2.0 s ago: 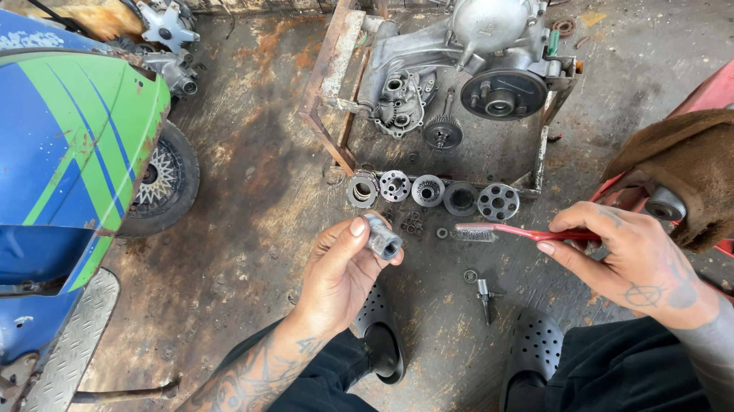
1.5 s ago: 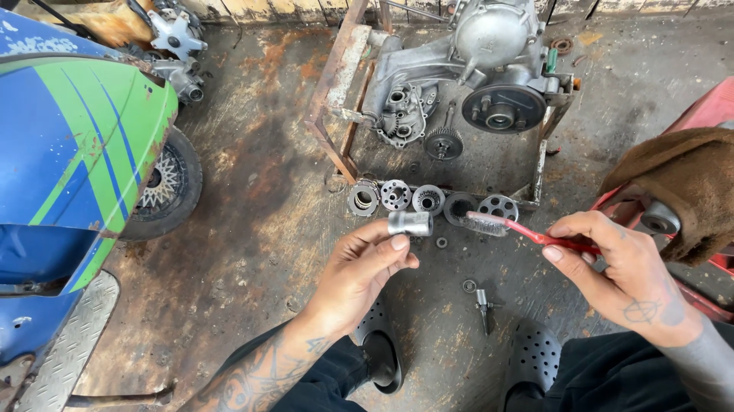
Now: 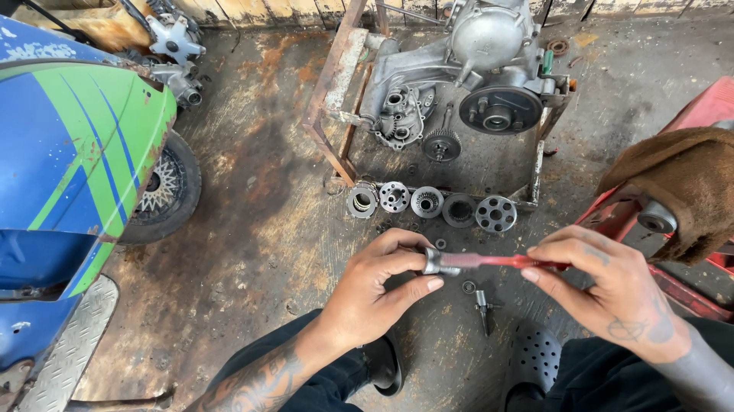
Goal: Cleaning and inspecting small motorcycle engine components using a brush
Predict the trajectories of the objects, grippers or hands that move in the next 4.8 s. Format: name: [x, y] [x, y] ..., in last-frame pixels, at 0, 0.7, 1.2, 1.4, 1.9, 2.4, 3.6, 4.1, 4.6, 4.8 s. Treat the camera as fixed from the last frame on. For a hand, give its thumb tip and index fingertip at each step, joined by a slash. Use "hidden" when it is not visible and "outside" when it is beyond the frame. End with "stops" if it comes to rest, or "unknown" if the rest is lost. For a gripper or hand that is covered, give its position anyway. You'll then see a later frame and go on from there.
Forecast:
silver metal sleeve nut: [439, 264] [444, 268] [442, 266] [440, 266] [440, 265] [433, 268] [428, 280] stops
red-handled brush: [505, 261] [507, 260] [506, 267] [506, 266] [513, 254] [526, 245] stops
left hand: [437, 284]/[439, 273] [439, 288]/[441, 276] [438, 287]/[441, 276] [437, 287]/[442, 276] [436, 284]/[439, 273] [429, 288]/[429, 275] [421, 288]/[434, 254] [417, 284]/[437, 242] [422, 286]/[443, 247] [424, 284]/[441, 256]
right hand: [531, 275]/[532, 251] [531, 277]/[533, 257] [535, 279]/[534, 258] [535, 277]/[535, 256] [538, 273]/[540, 254] [545, 265]/[553, 245] stops

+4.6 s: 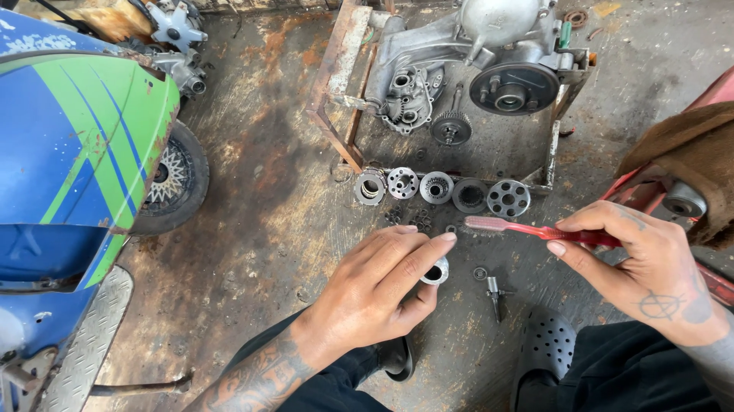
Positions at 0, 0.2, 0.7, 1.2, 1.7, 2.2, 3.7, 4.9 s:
silver metal sleeve nut: [435, 271] [436, 270] [427, 271] [427, 285] [434, 284] [430, 289] [480, 295] [487, 318]
red-handled brush: [539, 231] [538, 233] [538, 233] [537, 233] [537, 234] [536, 234] [494, 258] [491, 275]
left hand: [426, 276]/[448, 237] [429, 274]/[447, 245] [420, 292]/[418, 260] [429, 300]/[434, 273] [439, 304]/[432, 272] [442, 308]/[421, 281] [474, 317]/[478, 276] [489, 327]/[501, 297]
right hand: [560, 253]/[569, 232] [560, 255]/[568, 231] [560, 255]/[566, 233] [558, 255]/[563, 234] [557, 255]/[565, 235] [558, 256]/[565, 233] [495, 281]/[481, 303] [507, 298]/[473, 292]

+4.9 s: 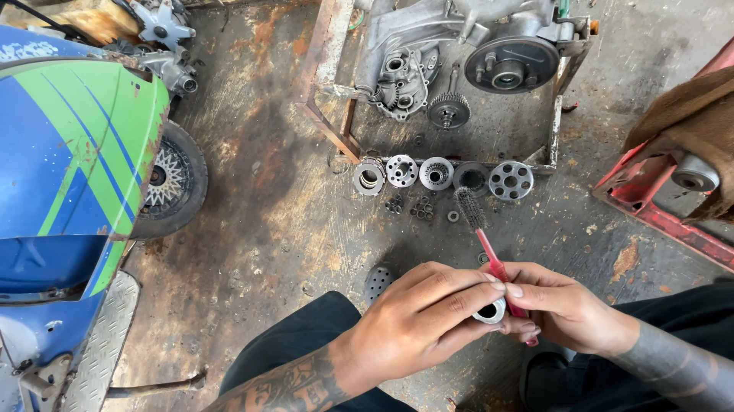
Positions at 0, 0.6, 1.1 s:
silver metal sleeve nut: [490, 309] [487, 295] [495, 283]
red-handled brush: [494, 262] [504, 249] [523, 240]
left hand: [490, 321]/[501, 290] [482, 311]/[489, 280] [470, 302]/[479, 272]
right hand: [512, 286]/[476, 281] [507, 295]/[483, 276] [505, 293]/[497, 286]

